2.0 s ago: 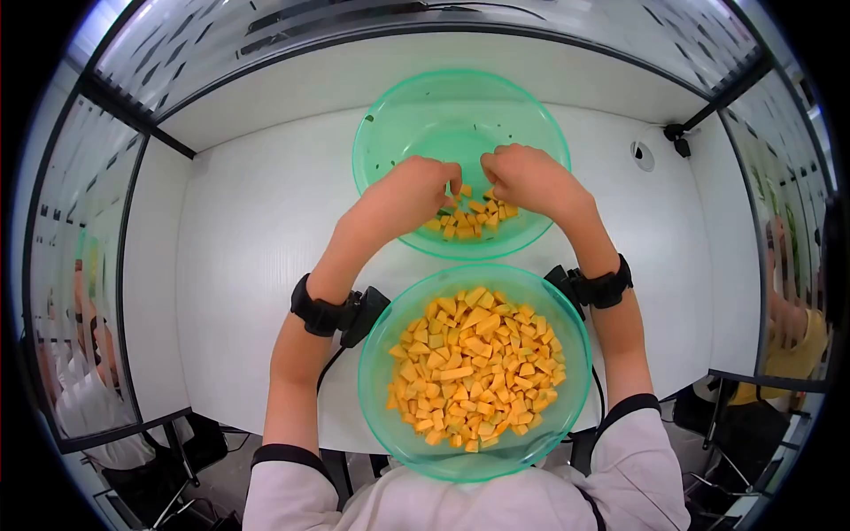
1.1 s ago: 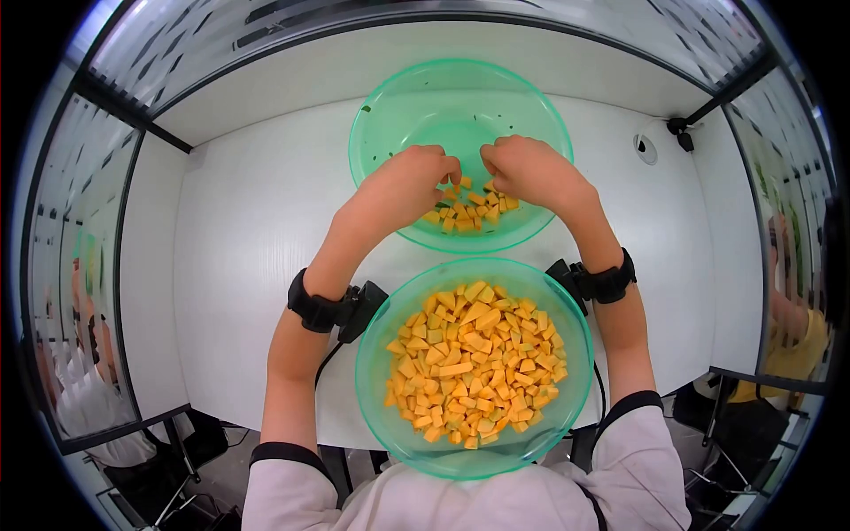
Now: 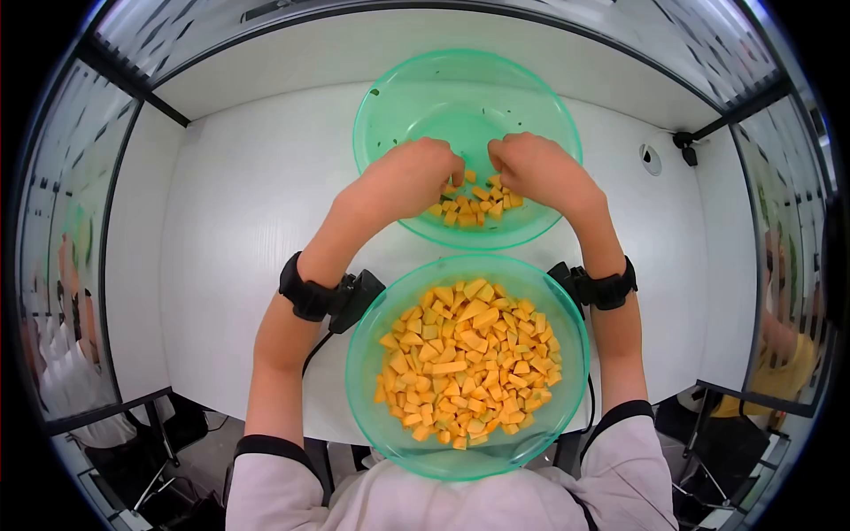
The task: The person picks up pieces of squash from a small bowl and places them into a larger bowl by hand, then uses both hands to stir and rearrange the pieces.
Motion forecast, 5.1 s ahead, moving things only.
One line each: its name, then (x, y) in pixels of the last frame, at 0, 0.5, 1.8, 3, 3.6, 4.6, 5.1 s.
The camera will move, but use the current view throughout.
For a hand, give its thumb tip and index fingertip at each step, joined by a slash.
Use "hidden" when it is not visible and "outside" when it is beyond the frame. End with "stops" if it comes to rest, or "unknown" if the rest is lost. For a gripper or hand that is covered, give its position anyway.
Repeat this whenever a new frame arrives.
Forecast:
right hand: (509, 170)/(508, 166) (517, 158)/(517, 151) (493, 182)/(491, 179) (505, 178)/(492, 172) (498, 172)/(490, 171) stops

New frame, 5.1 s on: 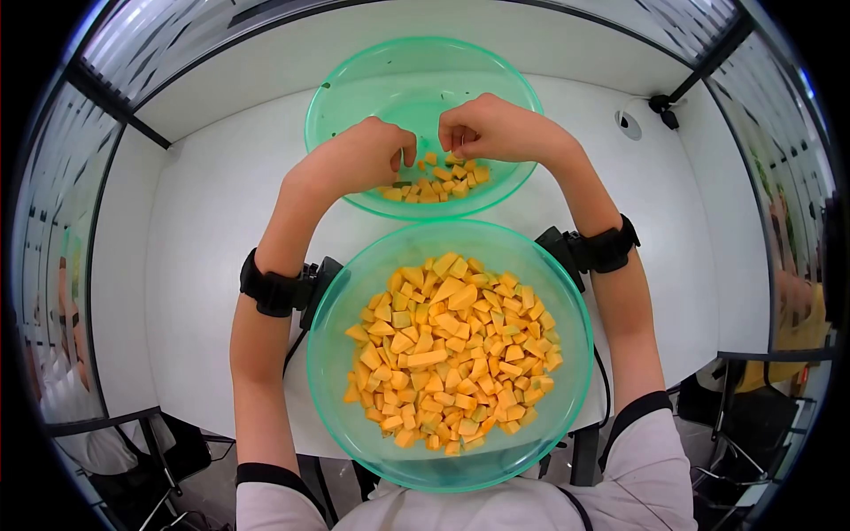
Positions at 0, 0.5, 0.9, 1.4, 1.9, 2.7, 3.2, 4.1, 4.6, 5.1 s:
small orange squash piece: hidden hidden hidden hidden hidden hidden hidden hidden (447, 161) (510, 255)
left hand: (385, 178)/(399, 167) (383, 173)/(398, 168) (383, 173)/(400, 167) (390, 175)/(391, 169) (392, 171)/(391, 171) (396, 163)/(399, 159) (405, 157)/(406, 152) (406, 163)/(406, 161) (401, 162)/(400, 159) (385, 171)/(395, 157)
right hand: (460, 153)/(455, 147) (458, 155)/(453, 149) (458, 152)/(452, 148) (458, 153)/(453, 150) (457, 154)/(454, 151) (454, 151)/(451, 147) (452, 133)/(449, 127) (449, 130)/(446, 123) (456, 155)/(454, 150) (521, 257)/(507, 245)

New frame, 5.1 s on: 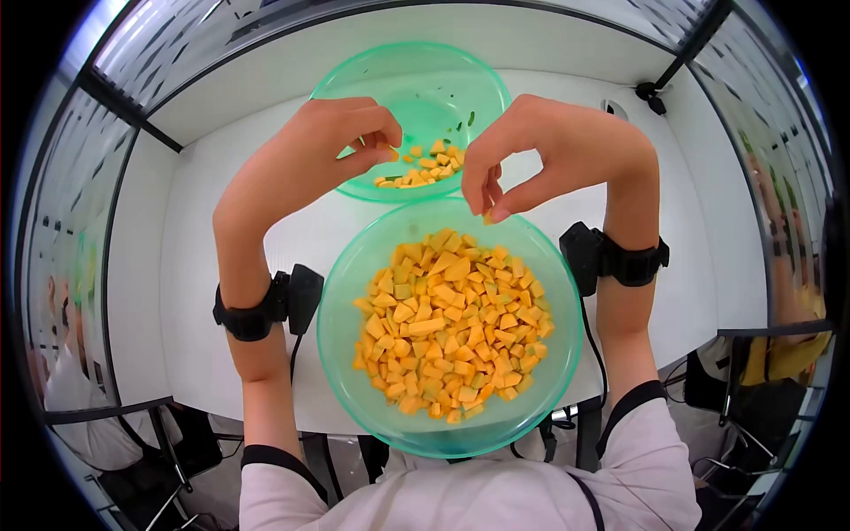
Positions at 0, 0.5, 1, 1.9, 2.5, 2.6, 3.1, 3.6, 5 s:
small orange squash piece: (393, 155) (413, 241) hidden hidden hidden hidden hidden hidden hidden
small orange squash cube: hidden hidden (415, 146) (415, 146) (415, 146) (415, 146) (416, 144) (424, 149) (471, 203)
left hand: (381, 155)/(389, 143) (411, 235)/(411, 217) (391, 175)/(400, 164) (365, 162)/(382, 158) (364, 171)/(374, 164) (365, 171)/(371, 166) (375, 171)/(400, 164) (380, 168)/(397, 162) (382, 155)/(396, 150)
right hand: (499, 219)/(486, 209) (475, 165)/(466, 152) (450, 145)/(435, 135) (452, 158)/(436, 152) (449, 163)/(443, 155) (449, 163)/(442, 155) (443, 162)/(431, 152) (446, 162)/(436, 158) (510, 186)/(505, 199)

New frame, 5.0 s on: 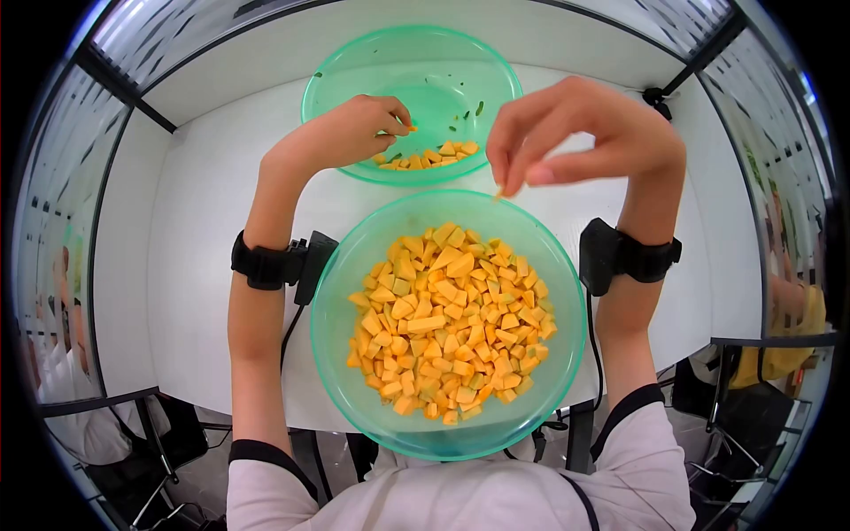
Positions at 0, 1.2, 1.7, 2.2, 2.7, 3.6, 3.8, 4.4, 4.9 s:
oblong orange squash piece: hidden hidden (452, 157) (451, 155) (450, 147) (443, 142) (444, 123) (509, 215) hidden
small orange squash piece: hidden hidden hidden (377, 158) (376, 140) hidden hidden (420, 240) hidden
left hand: (387, 142)/(402, 137) (373, 140)/(383, 123) (371, 157)/(377, 147) (368, 158)/(369, 152) (366, 145)/(373, 137) (369, 133)/(377, 134) (374, 134)/(380, 133) (401, 241)/(419, 228) (387, 130)/(391, 126)
right hand: (532, 180)/(523, 193) (458, 131)/(446, 129) (470, 163)/(450, 149) (463, 159)/(459, 151) (461, 150)/(454, 141) (450, 144)/(451, 137) (447, 128)/(454, 119) (525, 229)/(509, 204) (471, 117)/(467, 109)

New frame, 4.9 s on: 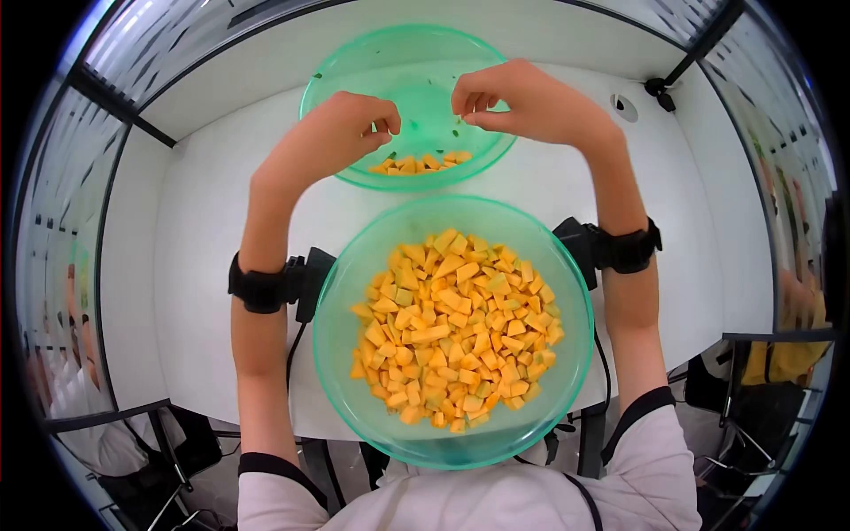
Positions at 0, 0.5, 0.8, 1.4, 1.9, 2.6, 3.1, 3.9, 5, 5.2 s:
green vegetable strip: (390, 155) hidden hidden hidden hidden (384, 166) (380, 177) stops
left hand: (384, 137)/(387, 132) (372, 173)/(383, 161) (371, 171)/(375, 163) (366, 152)/(383, 145) (369, 173)/(378, 160) (366, 174)/(373, 161) (362, 174)/(363, 172) (364, 166)/(362, 163) (360, 176)/(361, 173) (359, 175)/(359, 172)
right hand: (469, 119)/(465, 112) (462, 167)/(436, 151) (464, 170)/(450, 161) (465, 156)/(448, 150) (466, 154)/(447, 149) (463, 158)/(449, 151) (461, 159)/(451, 154) (457, 162)/(450, 156) stops

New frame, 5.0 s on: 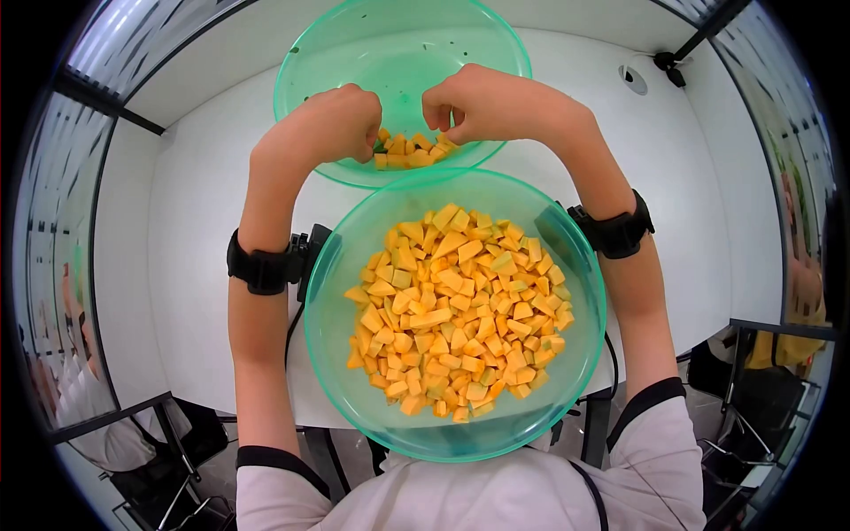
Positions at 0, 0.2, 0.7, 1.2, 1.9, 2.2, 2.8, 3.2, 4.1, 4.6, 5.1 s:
green vegetable strip: (380, 149) (379, 147) (408, 193) (387, 245) stops
greenish-orange squash chunk: hidden hidden hidden (454, 135) (464, 115) (528, 204) (509, 265) stops
left hand: (352, 149)/(353, 147) (351, 148)/(351, 145) (385, 199)/(383, 176) (372, 119)/(374, 110) (372, 138)/(383, 120) (371, 138)/(385, 120) (373, 144)/(392, 123) (378, 143)/(395, 122) (375, 139)/(391, 126) (367, 145)/(389, 128) (368, 144)/(392, 126)
right hand: (453, 133)/(446, 125) (453, 135)/(446, 127) (458, 135)/(451, 125) (466, 131)/(461, 123) (471, 106)/(458, 96) (537, 202)/(495, 173) (458, 104)/(450, 97) (468, 129)/(451, 119) (471, 144)/(467, 137) stops

